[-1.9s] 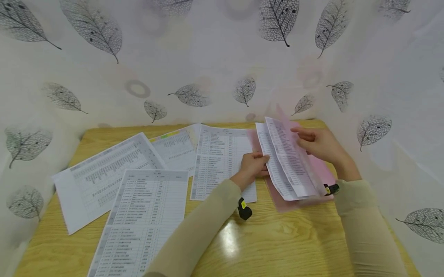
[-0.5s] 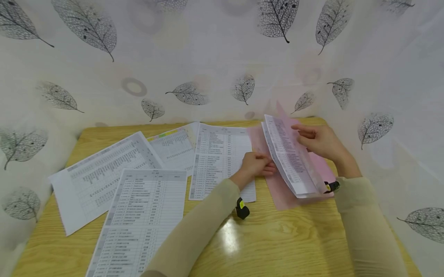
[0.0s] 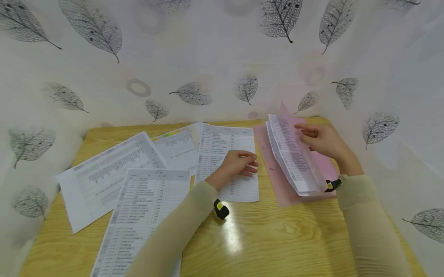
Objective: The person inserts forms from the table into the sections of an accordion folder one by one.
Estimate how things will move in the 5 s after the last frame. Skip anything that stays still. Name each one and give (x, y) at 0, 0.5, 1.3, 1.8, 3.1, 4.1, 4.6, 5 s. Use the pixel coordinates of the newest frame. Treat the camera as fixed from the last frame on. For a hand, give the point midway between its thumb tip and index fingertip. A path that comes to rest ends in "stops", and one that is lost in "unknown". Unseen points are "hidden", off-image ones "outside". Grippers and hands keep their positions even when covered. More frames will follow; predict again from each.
white printed form: (225, 158) (225, 158) (225, 158) (225, 158) (230, 165) (234, 157) (245, 156) (254, 153)
left hand: (256, 157) (218, 153) (192, 148) (194, 151) (203, 151) (207, 146) (216, 144) (225, 142)

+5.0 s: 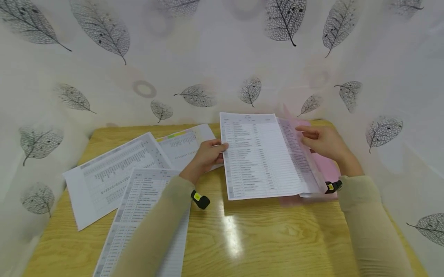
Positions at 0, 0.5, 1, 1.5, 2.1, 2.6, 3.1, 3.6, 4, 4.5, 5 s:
white printed form: (257, 155) (266, 152) (275, 153) (276, 152) (284, 154) (288, 155) (291, 156) stops
left hand: (228, 143) (237, 140) (244, 139) (251, 135) (260, 137) (267, 140) (273, 143) (277, 144) stops

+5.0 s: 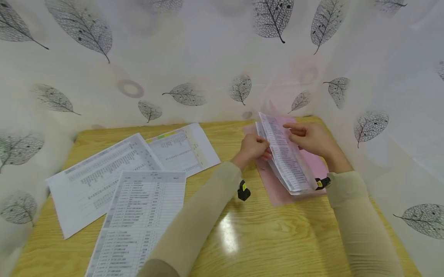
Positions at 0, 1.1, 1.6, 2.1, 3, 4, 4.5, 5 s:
left hand: (269, 144) (257, 148) (225, 152) (173, 158) (102, 191) (111, 196) (113, 194) (115, 195)

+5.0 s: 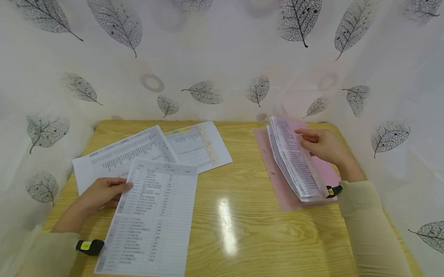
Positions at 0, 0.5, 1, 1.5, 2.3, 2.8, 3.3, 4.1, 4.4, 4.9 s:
white printed form: (151, 212) (163, 203) (175, 197) (194, 191) (232, 178) (240, 178) (245, 177) (255, 169) (260, 169) (260, 166)
left hand: (132, 184) (136, 178) (146, 172) (164, 168) (202, 157) (210, 156) (215, 155) (222, 151) (230, 150) (230, 146)

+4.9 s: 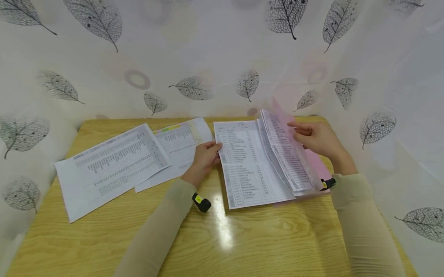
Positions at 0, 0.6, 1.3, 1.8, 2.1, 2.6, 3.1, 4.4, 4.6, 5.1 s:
white printed form: (251, 162) (253, 160) (255, 159) (261, 159) (257, 161) (259, 160) (263, 159) stops
left hand: (221, 143) (224, 142) (225, 141) (234, 139) (234, 147) (233, 150) (240, 149) (243, 148) stops

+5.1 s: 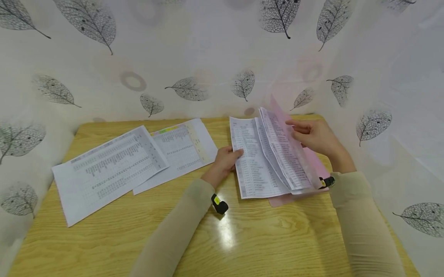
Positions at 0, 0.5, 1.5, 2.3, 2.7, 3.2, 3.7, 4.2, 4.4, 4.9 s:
left hand: (243, 149) (244, 149) (246, 146) (252, 147) (253, 152) (253, 179) (247, 175) (261, 180) (267, 183) (257, 171)

